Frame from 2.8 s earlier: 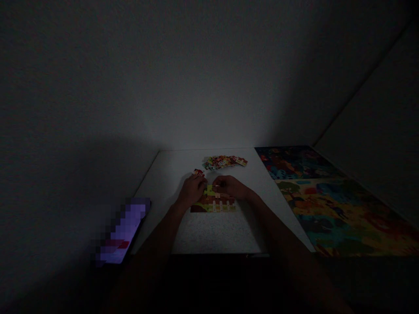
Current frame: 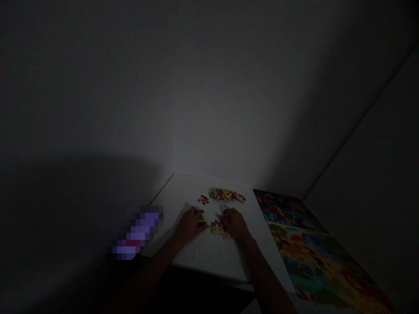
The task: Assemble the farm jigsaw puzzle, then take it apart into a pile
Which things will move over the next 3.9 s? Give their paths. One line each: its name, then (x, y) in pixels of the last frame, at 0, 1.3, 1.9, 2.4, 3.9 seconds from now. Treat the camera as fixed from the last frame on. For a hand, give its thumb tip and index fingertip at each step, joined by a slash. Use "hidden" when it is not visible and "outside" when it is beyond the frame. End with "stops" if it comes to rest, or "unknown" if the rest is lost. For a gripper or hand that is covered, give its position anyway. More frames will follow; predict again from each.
green and brown jigsaw section: (200, 221) (197, 223) (200, 221) (204, 223) (196, 198)
left hand: (205, 225)/(204, 213) (210, 199)/(209, 194) (202, 218)/(204, 212) (203, 229)/(202, 216) (201, 196)/(200, 191)
right hand: (222, 216)/(223, 214) (232, 204)/(234, 211) (241, 207)/(241, 210) unknown

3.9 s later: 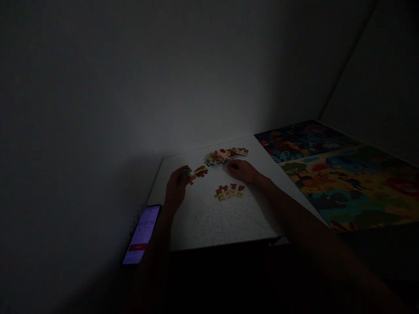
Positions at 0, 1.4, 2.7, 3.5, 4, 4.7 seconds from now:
green and brown jigsaw section: (189, 176) (206, 164) hidden hidden hidden hidden
left hand: (188, 174)/(187, 168) (204, 167)/(207, 160) (226, 194)/(226, 193) (227, 193)/(226, 193) (224, 189)/(224, 196) (195, 160)/(196, 160)
right hand: (229, 168)/(229, 171) (242, 190)/(232, 180) (222, 157)/(225, 157) (231, 150)/(233, 149) (235, 153)/(239, 149) (232, 153)/(237, 150)

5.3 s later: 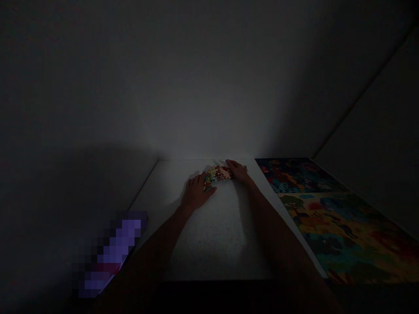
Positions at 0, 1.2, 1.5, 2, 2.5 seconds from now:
pile of jigsaw pieces: (217, 174) (210, 186) (211, 191) stops
right hand: (226, 162)/(224, 163) (211, 199)/(216, 184) (210, 211)/(218, 193) (214, 214)/(223, 197) (220, 191)/(227, 181)

